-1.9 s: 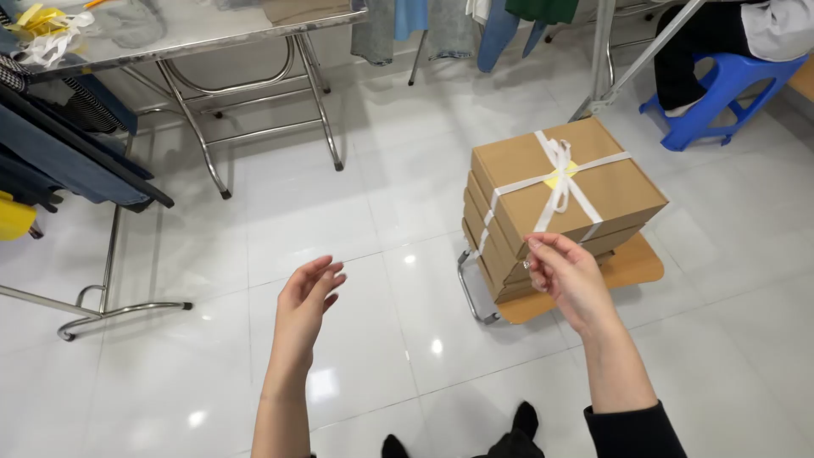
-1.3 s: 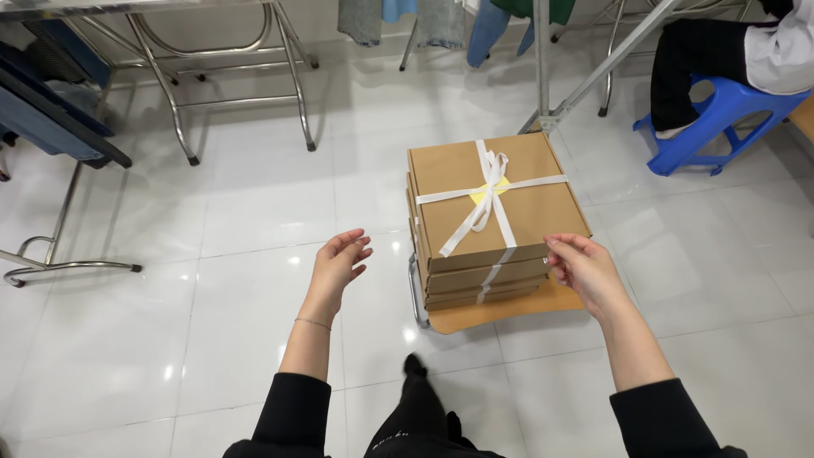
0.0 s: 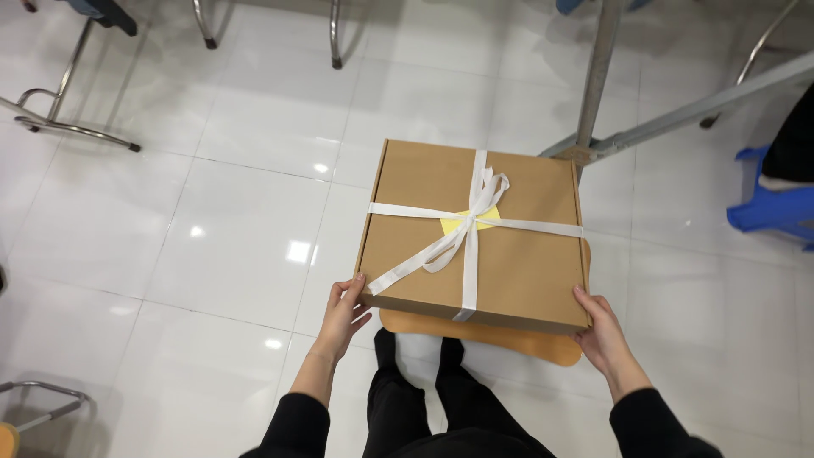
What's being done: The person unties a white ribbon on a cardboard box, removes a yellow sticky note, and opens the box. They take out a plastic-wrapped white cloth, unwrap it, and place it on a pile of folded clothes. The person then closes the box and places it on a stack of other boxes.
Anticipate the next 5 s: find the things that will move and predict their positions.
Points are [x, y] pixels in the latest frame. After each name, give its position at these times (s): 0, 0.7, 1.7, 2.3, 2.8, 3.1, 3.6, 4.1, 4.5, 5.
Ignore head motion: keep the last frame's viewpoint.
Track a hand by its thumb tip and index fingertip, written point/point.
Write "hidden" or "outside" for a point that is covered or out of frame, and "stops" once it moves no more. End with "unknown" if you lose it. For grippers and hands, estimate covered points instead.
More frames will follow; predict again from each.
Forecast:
brown cardboard box: [476, 233] [210, 148] outside outside outside outside outside outside stops
white ribbon: [472, 219] [198, 130] outside outside outside outside outside outside outside outside
yellow sticky note: [471, 221] [193, 131] outside outside outside outside outside outside outside outside
left hand: [363, 272]/[361, 287] [72, 297]/[95, 296] outside outside outside outside outside outside outside outside
right hand: [574, 284]/[577, 300] [393, 161]/[408, 176] outside outside outside outside outside outside outside outside

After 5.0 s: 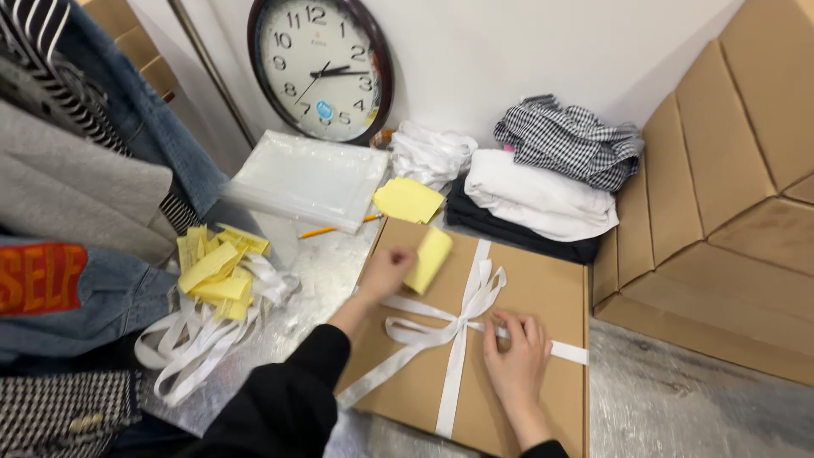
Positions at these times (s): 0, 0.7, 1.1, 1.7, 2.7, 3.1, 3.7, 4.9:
white ribbon: [462, 323] [468, 323] [468, 323] [468, 323] [468, 323] [468, 323] [467, 322] [443, 332]
yellow sticky note: [429, 258] [199, 293] [220, 330] [161, 344] [201, 268] hidden hidden hidden
left hand: [411, 256]/[414, 264] [186, 310]/[195, 308] [240, 327]/[251, 318] [167, 348]/[206, 340] [192, 307]/[195, 284] [231, 313]/[240, 290] [442, 348]/[444, 329] [336, 360]/[347, 346]
right hand: [489, 325]/[492, 315] [358, 335]/[352, 336] [232, 357]/[220, 342] [186, 358]/[190, 347] [302, 276]/[302, 277] [407, 291]/[404, 294] [515, 357]/[516, 355] [450, 335]/[444, 329]

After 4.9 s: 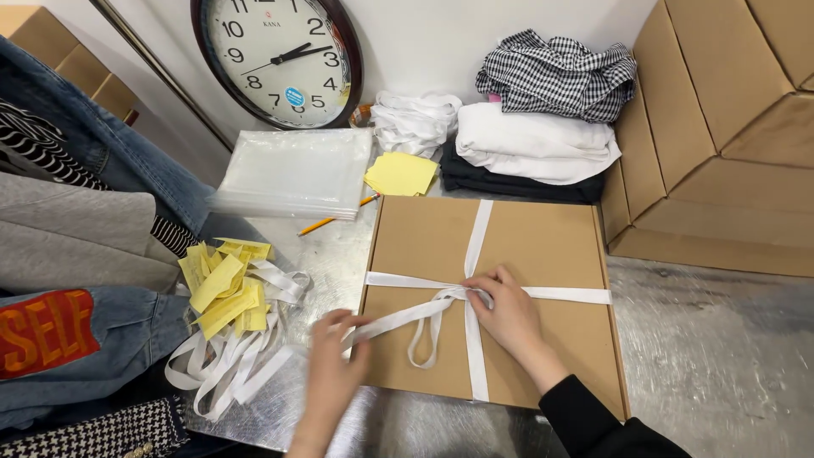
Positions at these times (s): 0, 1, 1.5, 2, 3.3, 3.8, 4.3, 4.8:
white ribbon: [463, 291] [474, 285] [467, 286] [488, 283] [534, 290] stops
left hand: [364, 338]/[372, 323] [459, 295]/[457, 290] [459, 298]/[457, 295] [459, 298]/[457, 295] [532, 287]/[527, 285] [518, 285]/[515, 284] [531, 293]/[527, 290] [526, 286]/[522, 287]
right hand: [470, 292]/[463, 289] [493, 282]/[487, 272] [475, 285]/[475, 284] [495, 283]/[497, 278] [541, 291]/[542, 286] stops

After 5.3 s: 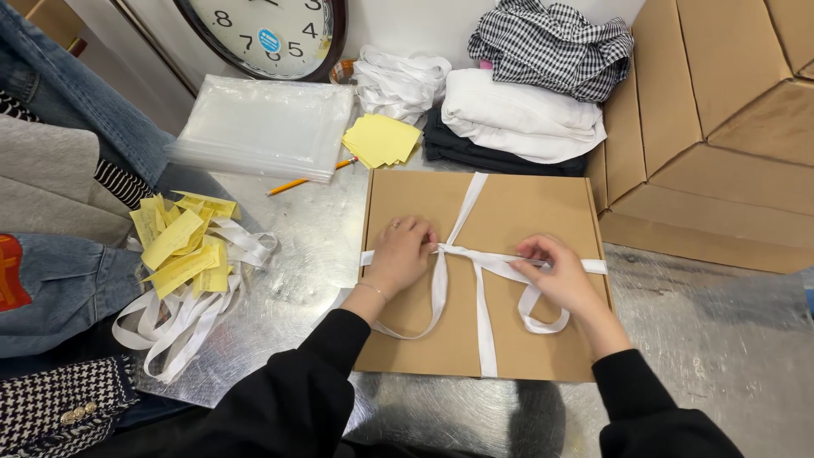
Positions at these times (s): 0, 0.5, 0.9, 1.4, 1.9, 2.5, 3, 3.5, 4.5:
white ribbon: [467, 254] [458, 257] [474, 267] [481, 275] [490, 273] [488, 272] [472, 265] [467, 268] [561, 246]
left hand: [432, 247]/[430, 244] [453, 256]/[445, 256] [449, 263]/[442, 261] [441, 264]/[440, 265] [472, 285]/[473, 267] [485, 333]/[479, 329] [264, 270]/[259, 272] [359, 392]/[359, 391] [596, 264]/[568, 321]
right hand: [515, 266]/[518, 253] [460, 263]/[461, 255] [481, 281]/[499, 294] [728, 357]/[703, 385] [543, 280]/[535, 272] [513, 182]/[511, 193] [776, 300]/[762, 312] [481, 284]/[481, 267] [584, 176]/[556, 213]

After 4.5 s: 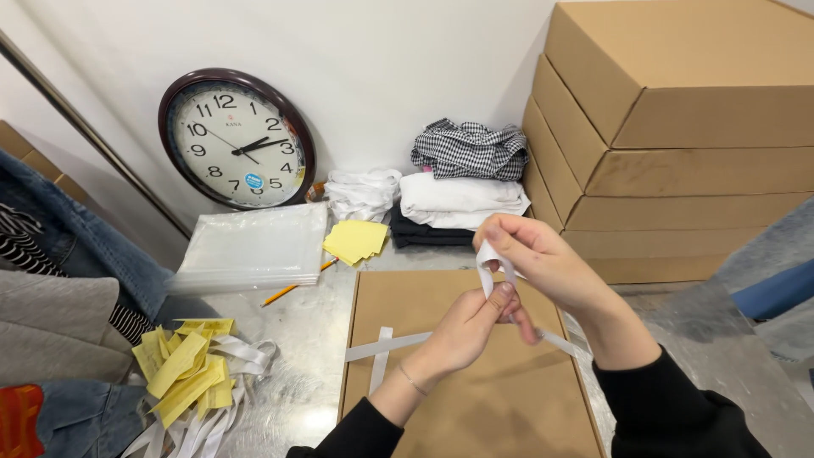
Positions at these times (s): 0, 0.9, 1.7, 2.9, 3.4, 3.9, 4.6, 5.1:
white ribbon: [491, 274] [477, 255] [557, 275] [419, 212] [399, 258] [426, 298] [378, 272] [413, 298]
left hand: [516, 280]/[512, 326] [412, 221]/[475, 230] [492, 294]/[500, 336] [311, 192]/[324, 228] [315, 187]/[315, 221] [483, 311]/[487, 298] [300, 236]/[323, 238] [428, 218]/[440, 225]
right hand: [489, 226]/[482, 253] [523, 275]/[535, 318] [596, 175]/[600, 199] [531, 207]/[524, 234] [470, 249]/[477, 280] [429, 254]/[447, 280] [504, 313]/[509, 306] [385, 319]/[389, 333]

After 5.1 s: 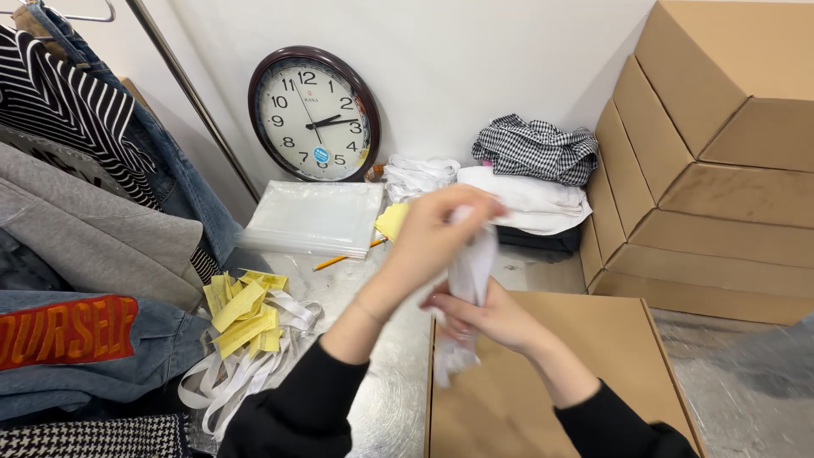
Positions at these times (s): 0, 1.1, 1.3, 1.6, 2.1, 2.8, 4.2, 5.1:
brown cardboard box: [553, 384] [553, 384] [553, 384] [553, 384] [553, 384] [553, 384] [467, 445] [464, 448]
white ribbon: [466, 280] [450, 315] [439, 273] [411, 216] [434, 171] [425, 174] stops
left hand: [493, 204]/[503, 213] [500, 317]/[496, 305] [454, 273]/[443, 284] [417, 221]/[419, 220] [434, 182]/[433, 159] [423, 200]/[402, 162] outside outside/[277, 440]
right hand: [432, 298]/[434, 311] [439, 259]/[447, 283] [465, 232]/[462, 258] [469, 268]/[471, 265] [460, 260]/[462, 272] [476, 247]/[474, 245] outside/[608, 446] [593, 422]/[585, 415]

